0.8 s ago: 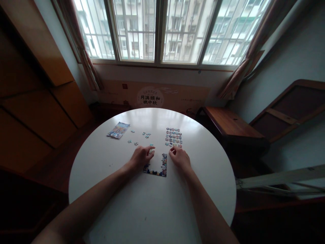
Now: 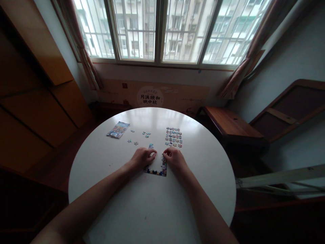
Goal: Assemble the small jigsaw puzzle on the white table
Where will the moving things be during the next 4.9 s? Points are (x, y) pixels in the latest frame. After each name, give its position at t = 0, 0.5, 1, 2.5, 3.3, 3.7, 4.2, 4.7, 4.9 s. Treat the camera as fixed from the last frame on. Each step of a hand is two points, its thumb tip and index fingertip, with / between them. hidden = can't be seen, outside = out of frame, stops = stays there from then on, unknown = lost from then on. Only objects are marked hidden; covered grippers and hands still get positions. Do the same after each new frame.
small jigsaw piece: (136, 143) (136, 143) hidden (139, 146) (142, 146) (142, 145) (143, 145) stops
left hand: (155, 154)/(157, 153) (155, 154)/(157, 153) (144, 145)/(141, 141) (138, 147)/(138, 146) (141, 148)/(139, 147) (141, 147)/(140, 147) (143, 146)/(141, 145) (144, 148)/(142, 147) (144, 148)/(144, 146)

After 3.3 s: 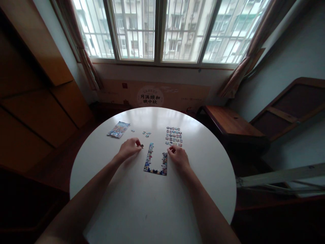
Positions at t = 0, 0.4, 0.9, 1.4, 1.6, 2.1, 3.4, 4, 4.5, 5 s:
small jigsaw piece: (142, 146) (142, 144) (143, 145) (143, 148) (144, 147) (156, 148) (166, 149) stops
left hand: (141, 147)/(140, 147) (141, 147)/(141, 147) (143, 145)/(141, 144) (144, 148)/(142, 146) (145, 147)/(145, 146) (156, 150)/(157, 149) (163, 170)/(167, 161) stops
right hand: (169, 149)/(169, 152) (169, 149)/(169, 152) (169, 149)/(169, 152) (169, 149)/(169, 152) (169, 149)/(168, 152) (159, 154)/(158, 149) (168, 149)/(167, 149) (167, 151)/(166, 151) stops

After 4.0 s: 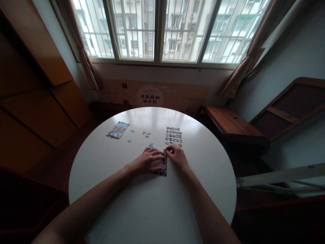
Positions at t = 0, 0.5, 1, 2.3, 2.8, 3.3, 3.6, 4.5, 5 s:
left hand: (163, 169)/(167, 159) (163, 169)/(167, 159) (162, 169)/(167, 159) (153, 149)/(153, 149) stops

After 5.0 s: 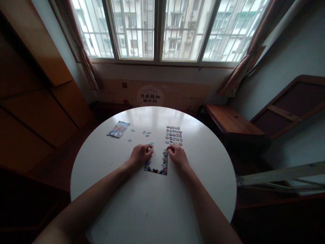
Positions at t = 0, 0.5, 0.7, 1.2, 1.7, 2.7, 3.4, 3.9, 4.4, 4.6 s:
left hand: (153, 149)/(153, 150) (153, 149)/(153, 150) (153, 149)/(153, 150) (153, 149)/(153, 150) (154, 149)/(153, 150) (153, 149)/(153, 150) (146, 142)/(147, 139) (143, 138)/(143, 135) (145, 132)/(143, 132) (144, 132)/(142, 132)

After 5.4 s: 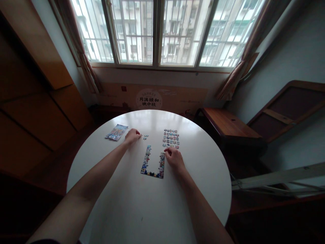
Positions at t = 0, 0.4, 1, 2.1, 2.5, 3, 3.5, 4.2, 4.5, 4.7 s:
small jigsaw piece: (141, 135) (140, 135) (161, 149) stops
left hand: (141, 136)/(139, 135) (140, 136)/(139, 135) (160, 149)/(161, 149) (162, 177)/(165, 161) stops

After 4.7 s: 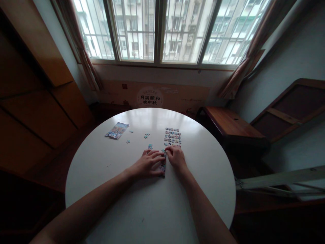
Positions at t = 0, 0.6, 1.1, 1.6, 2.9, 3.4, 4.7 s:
small jigsaw piece: (146, 137) (146, 138) (146, 138) (145, 140) (144, 144) (145, 146) (165, 146)
left hand: (163, 174)/(167, 160) (147, 146)/(148, 138) (147, 147)/(149, 139) (146, 145)/(148, 143) (144, 145)/(142, 143) (146, 145)/(145, 145) (163, 170)/(168, 157)

